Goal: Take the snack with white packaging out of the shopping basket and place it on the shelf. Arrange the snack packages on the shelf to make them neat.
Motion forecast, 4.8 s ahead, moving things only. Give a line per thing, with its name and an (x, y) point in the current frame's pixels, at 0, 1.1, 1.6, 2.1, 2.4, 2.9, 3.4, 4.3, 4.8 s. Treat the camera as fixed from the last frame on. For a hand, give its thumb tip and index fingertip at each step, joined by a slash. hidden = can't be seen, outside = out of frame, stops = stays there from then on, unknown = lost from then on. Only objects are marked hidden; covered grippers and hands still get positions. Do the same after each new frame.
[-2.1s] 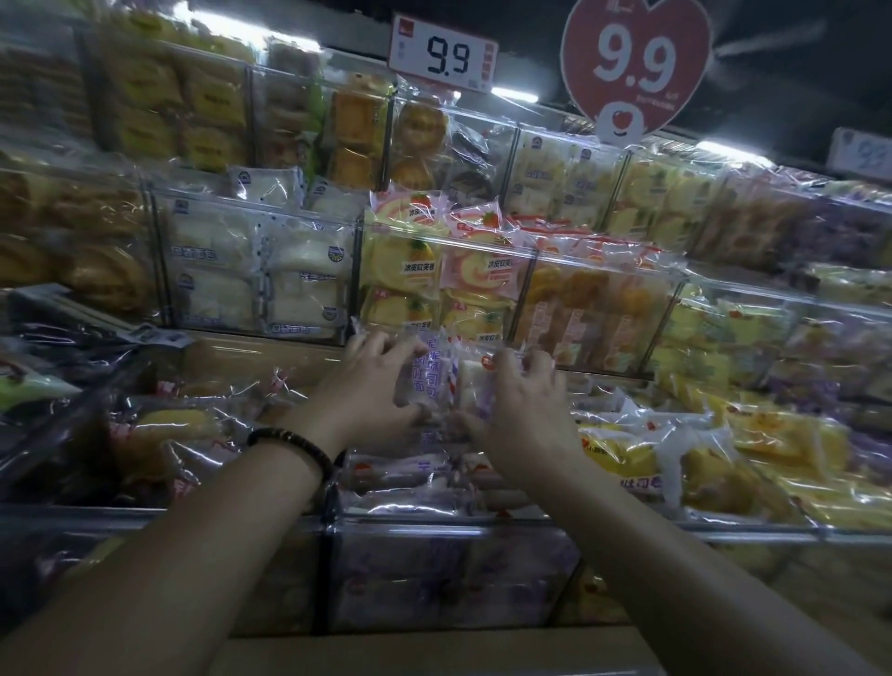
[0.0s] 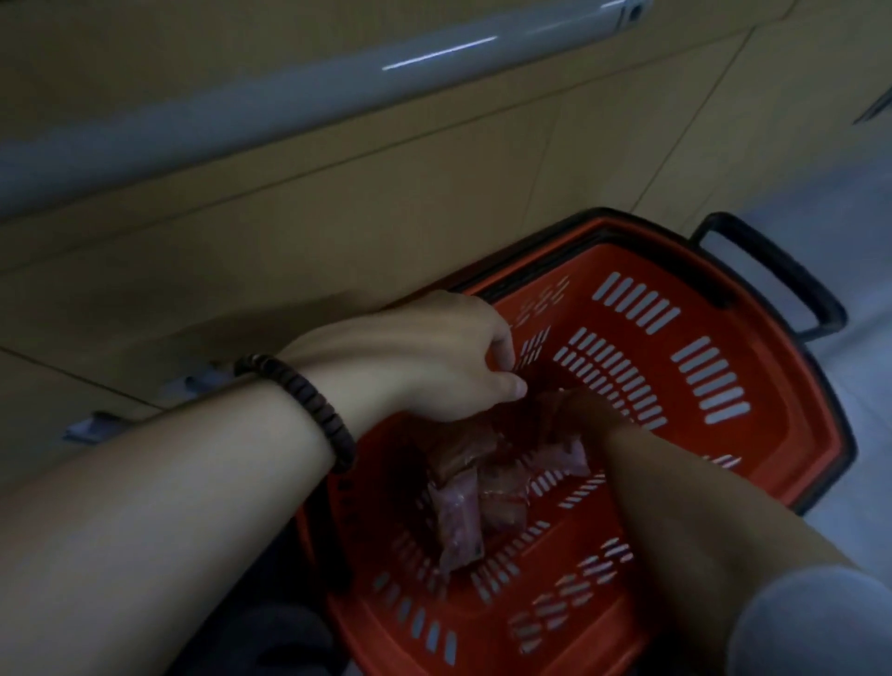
yellow toast roll packet with white edges: (560, 454) (528, 387) (459, 381) (417, 385) (411, 381) (434, 387) (651, 312) hidden hidden
yellow toast roll packet with white edges: (457, 518) (457, 518) (457, 518) (452, 534) (457, 532) (567, 464) (864, 385) hidden hidden
left hand: (530, 379)/(512, 365) (509, 341)/(460, 357) (457, 390)/(444, 369) (421, 382)/(412, 359) (420, 373)/(408, 356) (437, 388)/(418, 376) (606, 341)/(596, 304) (565, 306)/(580, 153) unknown
right hand: (551, 428)/(553, 417) (541, 407)/(556, 363) (501, 399)/(532, 317) (442, 523)/(429, 465) (463, 510)/(448, 474) (634, 472)/(645, 427) outside/(884, 295) unknown

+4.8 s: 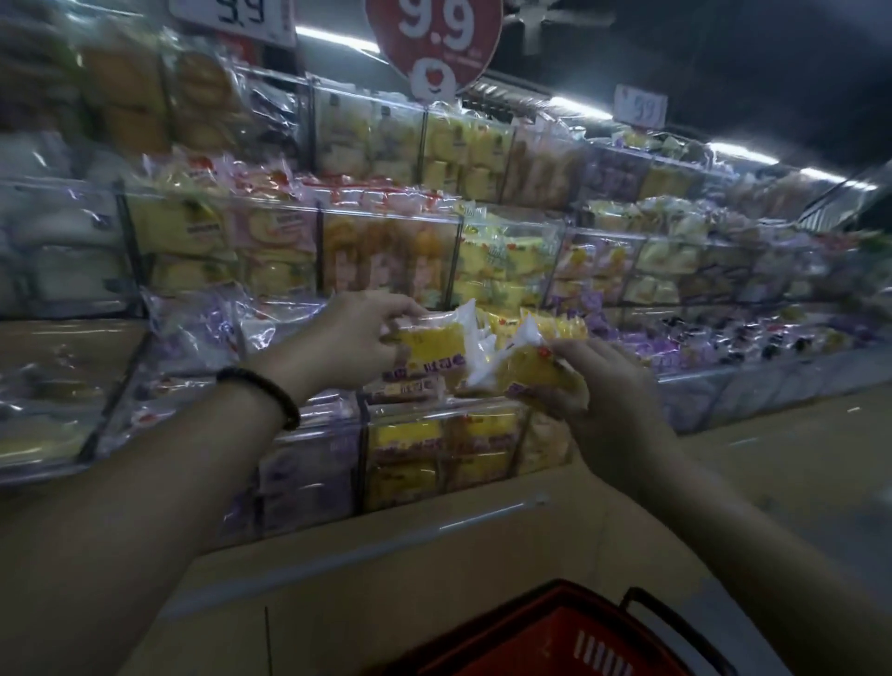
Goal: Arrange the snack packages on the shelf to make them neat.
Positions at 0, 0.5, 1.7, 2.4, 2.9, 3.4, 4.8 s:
yellow toast roll packet with white edges: (429, 348) (422, 372) (412, 376) stops
yellow toast roll packet with white edges: (530, 365) (481, 363) (489, 373) stops
white and purple taro bread packet: outside outside outside outside outside outside (551, 594)
white and purple taro bread packet: outside outside outside outside outside outside (591, 570)
left hand: (411, 350)/(430, 311) (412, 390)/(432, 350) (467, 435)/(488, 421) outside unknown
right hand: (534, 391)/(542, 349) (501, 368)/(482, 335) (532, 439)/(527, 433) outside unknown

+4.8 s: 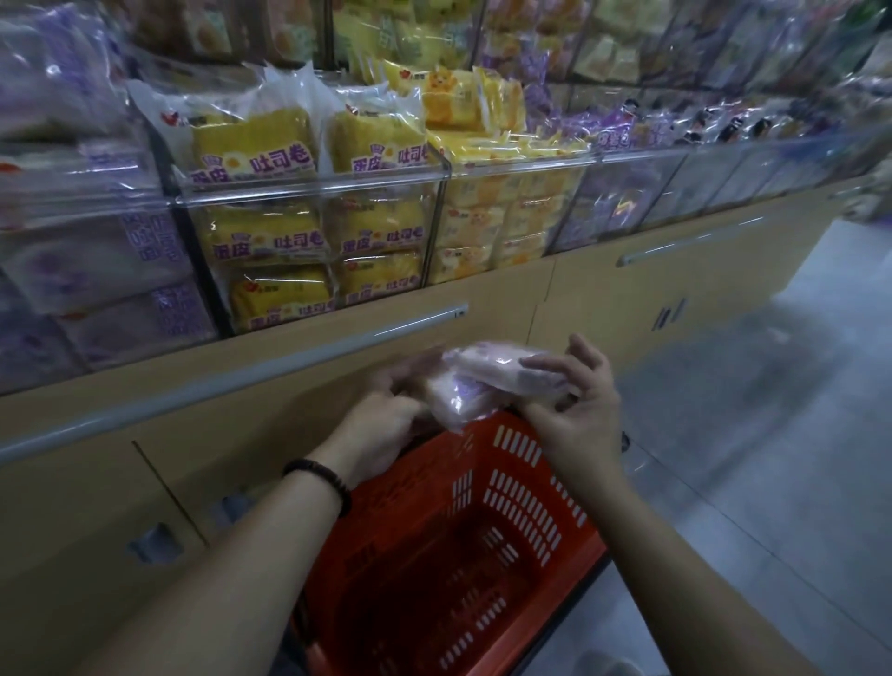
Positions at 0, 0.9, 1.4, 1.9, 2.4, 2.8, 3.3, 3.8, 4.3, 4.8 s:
white and purple taro bread packet: (457, 396) (453, 389) (452, 374) (458, 373) (348, 373) outside outside outside outside outside
white and purple taro bread packet: (505, 369) (519, 388) (552, 371) (559, 347) (445, 409) outside outside outside outside outside
left hand: (436, 420)/(450, 362) (460, 360)/(441, 319) (448, 378)/(424, 331) (446, 355)/(425, 349) (359, 341)/(391, 334) outside outside outside outside outside
right hand: (514, 398)/(520, 372) (528, 398)/(532, 377) (543, 372)/(540, 365) (578, 332)/(570, 340) (418, 351)/(405, 330) outside outside (19, 117)/outside (19, 106)/outside (27, 140)/outside

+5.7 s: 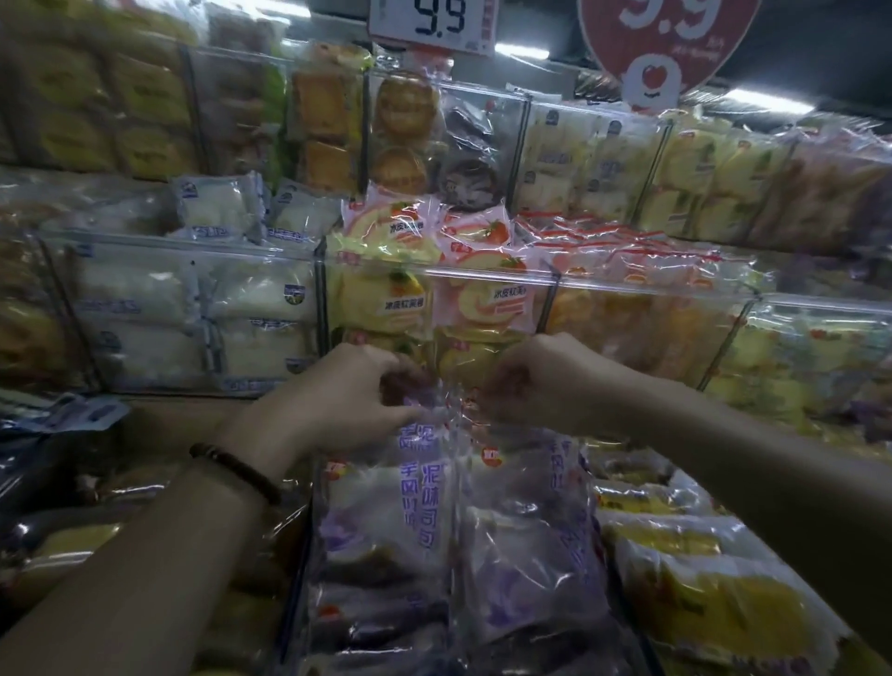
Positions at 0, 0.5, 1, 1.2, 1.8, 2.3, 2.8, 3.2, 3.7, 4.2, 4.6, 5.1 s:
white and purple taro bread packet: (404, 435) (401, 448) (403, 435) (410, 437) (424, 440) (409, 442) (414, 432) stops
white and purple taro bread packet: (519, 467) (520, 480) (522, 473) (522, 473) (522, 473) (522, 473) (525, 484) (524, 481) (525, 477) (517, 457) (518, 470) (506, 477)
left hand: (432, 408)/(432, 382) (419, 434)/(419, 421) (434, 408)/(407, 381) (438, 407)/(405, 378) (423, 407)/(419, 395) (425, 414)/(437, 414) (419, 463)/(433, 440) (426, 421)/(377, 426) (431, 447)/(398, 428) (414, 435)/(399, 412) (424, 438)/(403, 403) (409, 450)/(408, 401)
right hand: (488, 403)/(487, 394) (489, 430)/(514, 424) (497, 377)/(511, 378) (490, 383)/(496, 383) (496, 402)/(471, 390) (488, 406)/(479, 402) (484, 446)/(484, 429) (488, 422)/(512, 440) (491, 427)/(493, 426) (487, 407)/(482, 391) (496, 411)/(477, 395) (507, 425)/(493, 415)

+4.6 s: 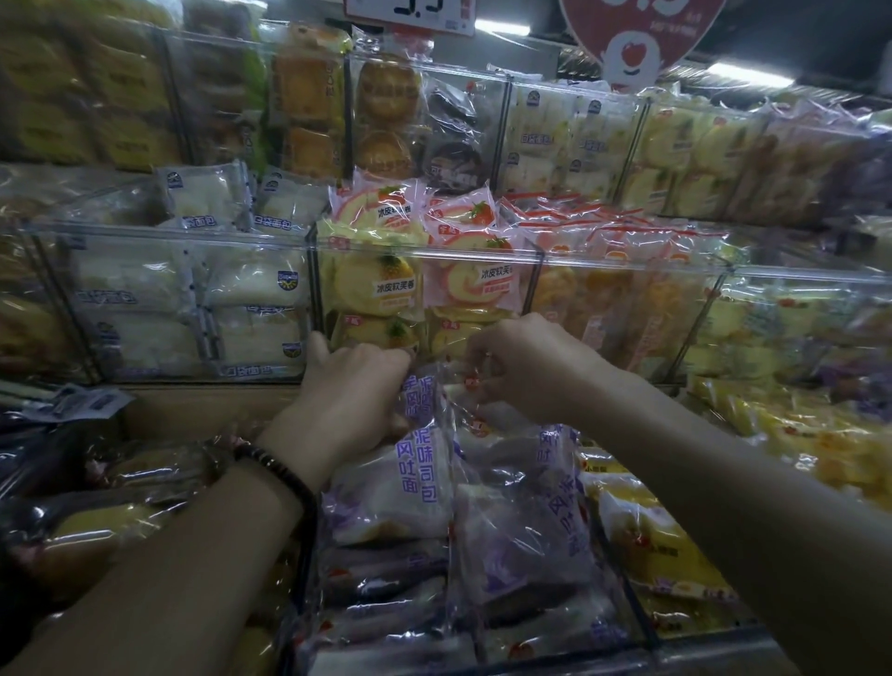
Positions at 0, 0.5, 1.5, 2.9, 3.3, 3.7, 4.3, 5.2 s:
white and purple taro bread packet: (389, 488) (389, 488) (392, 502) (384, 518) (382, 466) (377, 459) (384, 461) hidden
white and purple taro bread packet: (527, 537) (527, 537) (527, 537) (527, 537) (499, 491) (515, 491) (510, 489) hidden
white and purple taro bread packet: (411, 400) (408, 405) (387, 404) (403, 421) (381, 403) (381, 403) (381, 403) hidden
white and purple taro bread packet: (509, 439) (498, 446) (498, 436) (498, 425) (516, 415) (516, 415) (516, 415) hidden
left hand: (420, 414)/(399, 381) (406, 425)/(403, 380) (410, 531)/(421, 416) (405, 462)/(422, 352) (518, 572)/(463, 514) (490, 515)/(473, 472) (510, 524)/(477, 471) (669, 403)/(672, 388)
right hand: (486, 385)/(469, 370) (498, 397)/(484, 389) (485, 470)/(483, 424) (500, 425)/(507, 369) (544, 517)/(542, 459) (576, 527)/(578, 466) (569, 518)/(580, 474) (776, 427)/(751, 412)

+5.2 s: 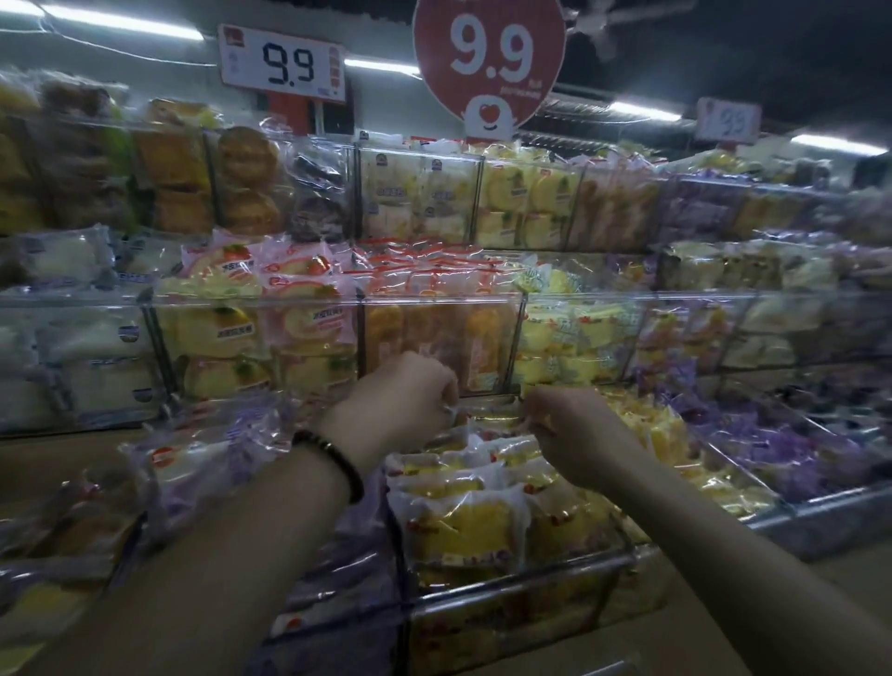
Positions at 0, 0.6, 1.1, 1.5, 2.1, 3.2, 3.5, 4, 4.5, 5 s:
yellow toast roll packet with white edges: (499, 422) (515, 446) (500, 423) (493, 425) (502, 446) (516, 427) (517, 411) (514, 436) (498, 452) (512, 454)
yellow toast roll packet with white edges: (439, 440) (451, 460) (445, 439) (444, 439) (452, 439) (465, 451) (466, 452) (457, 452) stops
left hand: (450, 411)/(457, 399) (461, 434)/(458, 421) (425, 445)/(439, 421) (424, 441)/(437, 419) (423, 439)/(441, 418) (449, 450)/(447, 441) (447, 446)/(444, 436) (446, 464)/(438, 441) (450, 450)/(446, 442) (458, 457)/(455, 443)
right hand: (535, 422)/(520, 412) (492, 437)/(481, 429) (483, 413)/(481, 417) (483, 399)/(465, 397) (493, 431)/(488, 440) (510, 420)/(502, 411) (517, 405)/(509, 399) (509, 431)/(504, 426) (508, 451)/(483, 438) (511, 439)/(494, 418)

